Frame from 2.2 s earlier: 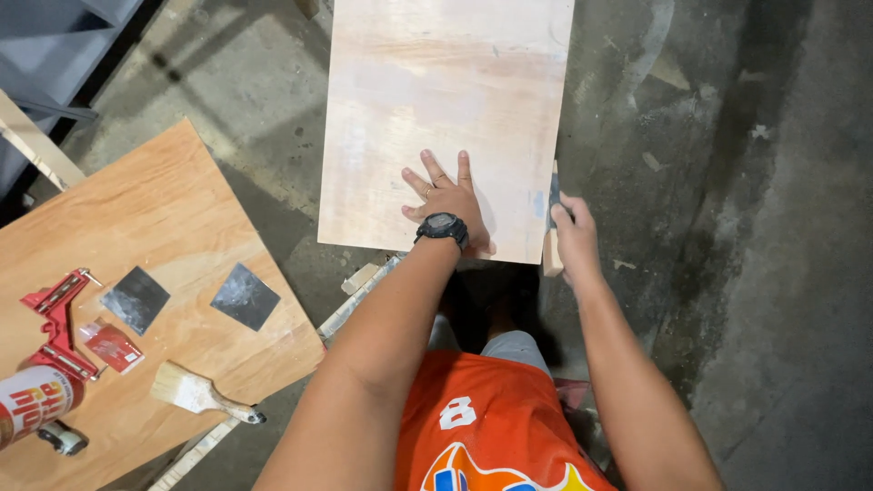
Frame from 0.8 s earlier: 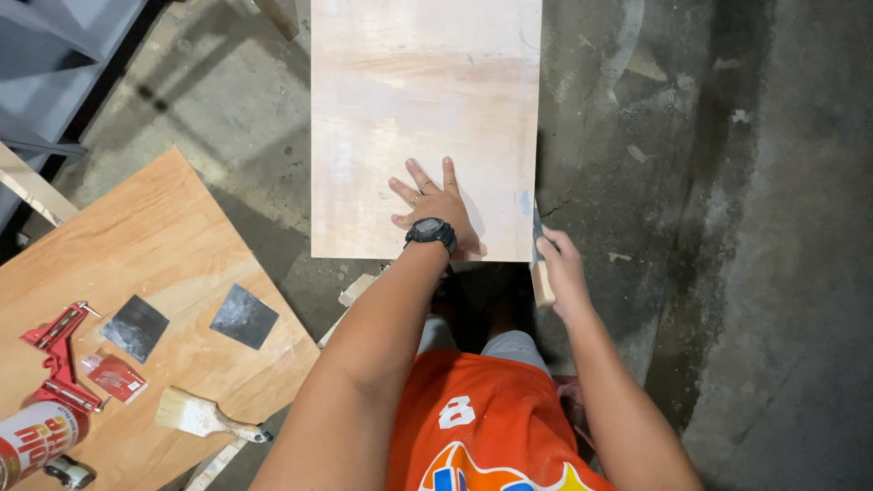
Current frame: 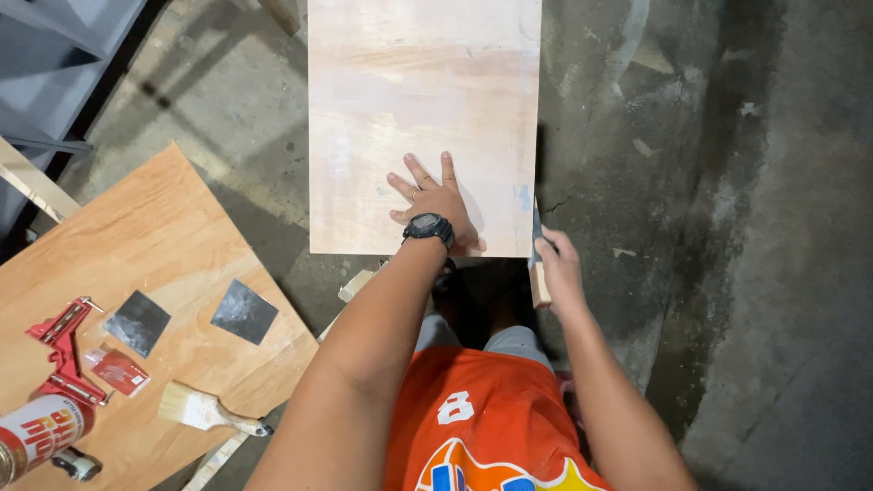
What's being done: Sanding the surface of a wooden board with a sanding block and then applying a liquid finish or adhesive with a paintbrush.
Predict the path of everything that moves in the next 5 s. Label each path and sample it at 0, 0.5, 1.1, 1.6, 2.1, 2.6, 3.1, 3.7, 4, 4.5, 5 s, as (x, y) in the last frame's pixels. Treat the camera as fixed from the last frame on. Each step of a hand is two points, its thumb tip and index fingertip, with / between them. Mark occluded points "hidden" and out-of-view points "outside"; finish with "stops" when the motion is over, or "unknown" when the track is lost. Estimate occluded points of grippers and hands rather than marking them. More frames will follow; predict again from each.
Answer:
wooden sanding block with dark sandpaper: (539, 252) (540, 240) (540, 250) (540, 236) (543, 213) (544, 200) (545, 190) (542, 179) (542, 178) (544, 182) (543, 172)
left hand: (477, 251)/(440, 156) (479, 253)/(440, 156) (482, 256)/(441, 154) (483, 256)/(441, 155) (483, 255)/(442, 155) (483, 253)/(442, 155) (486, 250)/(444, 155) (493, 251)/(443, 156) (490, 251)/(443, 155) (491, 184)/(454, 110) (498, 172)/(459, 88)
right hand: (537, 240)/(535, 232) (540, 227)/(537, 218) (540, 242)/(541, 232) (542, 227)/(541, 216) (546, 205)/(546, 194) (547, 192)/(548, 182) (550, 182)/(549, 171) (544, 168)/(546, 159) (544, 166)/(545, 157) (546, 171)/(546, 163) (545, 162)/(546, 155)

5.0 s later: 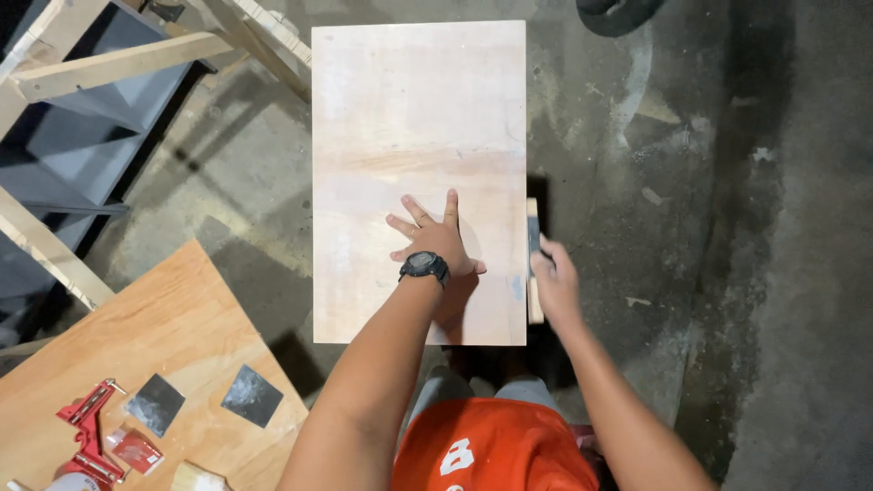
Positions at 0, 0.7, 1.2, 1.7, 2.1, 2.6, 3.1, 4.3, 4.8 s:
wooden sanding block with dark sandpaper: (535, 261) (532, 229) (529, 210) (526, 200) (529, 212) (529, 208) (527, 205) (523, 69) (523, 42)
right hand: (535, 253)/(538, 242) (536, 221)/(536, 208) (531, 201)/(532, 189) (528, 193)/(529, 183) (532, 204)/(532, 190) (532, 201)/(532, 187) (531, 199)/(530, 188) (526, 55)/(528, 50) (521, 31)/(526, 25)

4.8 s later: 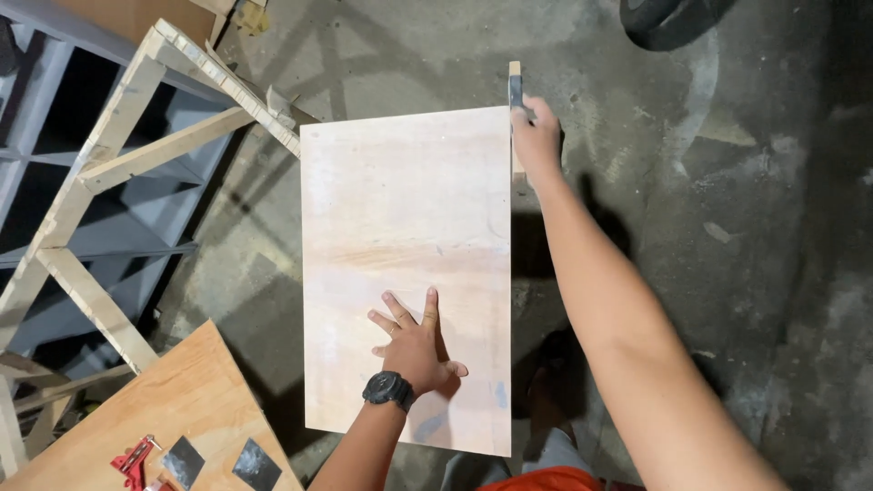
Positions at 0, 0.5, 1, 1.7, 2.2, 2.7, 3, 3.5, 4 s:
wooden sanding block with dark sandpaper: (517, 117) (517, 144) (518, 295) (522, 252) (522, 241) (522, 231) (526, 186) (526, 198) (525, 243)
right hand: (512, 110)/(522, 98) (517, 133)/(524, 121) (518, 292)/(522, 272) (518, 245)/(527, 229) (523, 231)/(532, 216) (522, 221)/(532, 205) (523, 170)/(533, 160) (523, 184)/(530, 171) (522, 232)/(531, 217)

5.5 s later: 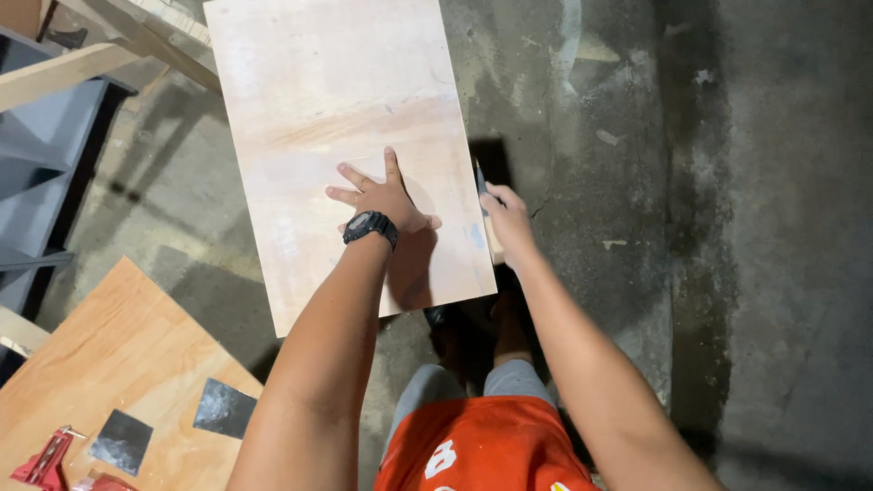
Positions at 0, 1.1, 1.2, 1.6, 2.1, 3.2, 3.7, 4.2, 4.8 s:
wooden sanding block with dark sandpaper: (487, 210) (504, 275) (506, 285) (505, 282) (509, 295) (505, 287) (543, 249) (466, 310) outside
left hand: (440, 224)/(387, 152) (440, 225)/(385, 153) (440, 226)/(385, 154) (440, 225)/(386, 154) (438, 225)/(387, 155) (438, 228)/(385, 156) (424, 241)/(382, 194) (403, 428)/(392, 419) outside
right hand: (484, 195)/(485, 185) (501, 266)/(502, 253) (504, 276)/(505, 261) (503, 272)/(503, 257) (507, 283)/(506, 270) (502, 273)/(501, 262) (557, 243)/(545, 226) (464, 298)/(460, 299) outside

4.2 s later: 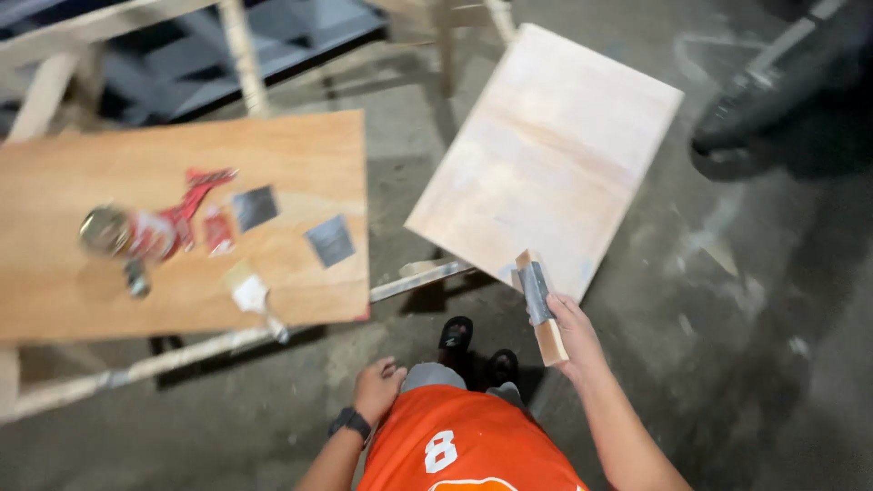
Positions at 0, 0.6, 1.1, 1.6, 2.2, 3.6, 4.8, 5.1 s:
wooden sanding block with dark sandpaper: (542, 307) (341, 342) (218, 379) (219, 386) (218, 390) (225, 381) (265, 282) (260, 286)
paintbrush with pale handle: (255, 300) (255, 300) (255, 300) (258, 270) (203, 360) (172, 385) (600, 290) (618, 307)
left hand: (404, 368)/(396, 359) (314, 332)/(337, 332) (194, 382)/(230, 366) (198, 389)/(229, 377) (195, 393)/(221, 384) (208, 380)/(229, 374) (281, 285)/(255, 270) (374, 268)/(366, 256)
right hand: (549, 296)/(542, 298) (339, 323)/(339, 334) (262, 344)/(267, 312) (278, 274)/(288, 260) (200, 348)/(201, 343) (177, 379)/(182, 378) (624, 291)/(622, 293) (634, 314)/(630, 308)

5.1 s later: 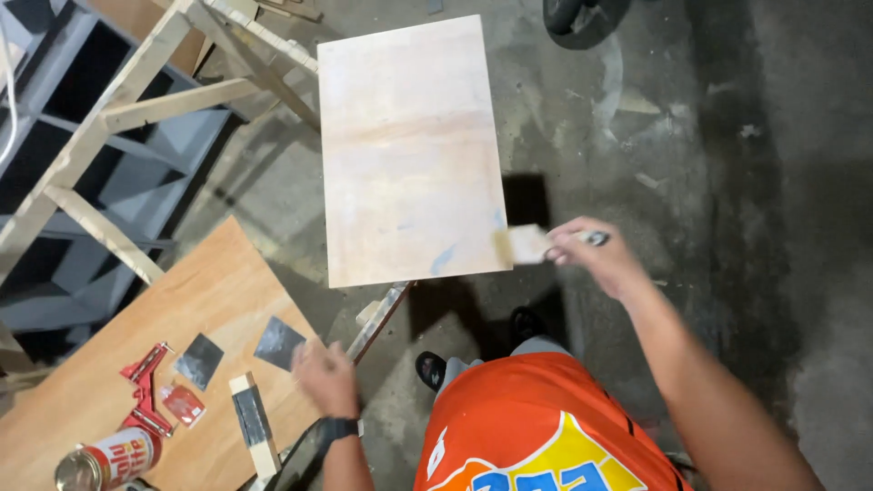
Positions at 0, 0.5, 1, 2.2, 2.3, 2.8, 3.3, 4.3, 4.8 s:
paintbrush with pale handle: (540, 244) (527, 178) (433, 261) (379, 236) (455, 194) (373, 209) (340, 200) (496, 96) (475, 90)
left hand: (333, 345)/(322, 340) (424, 282)/(408, 266) (343, 297)/(326, 280) (335, 278)/(331, 267) (340, 278)/(333, 267) (355, 281)/(336, 268) (413, 271)/(407, 237) (439, 231)/(410, 172) (438, 232)/(412, 172)
right hand: (556, 241)/(551, 238) (532, 191)/(533, 182) (440, 267)/(436, 259) (383, 250)/(383, 233) (455, 207)/(463, 197) (374, 221)/(378, 202) (340, 209)/(339, 201) (502, 105)/(505, 96) (477, 99)/(487, 89)

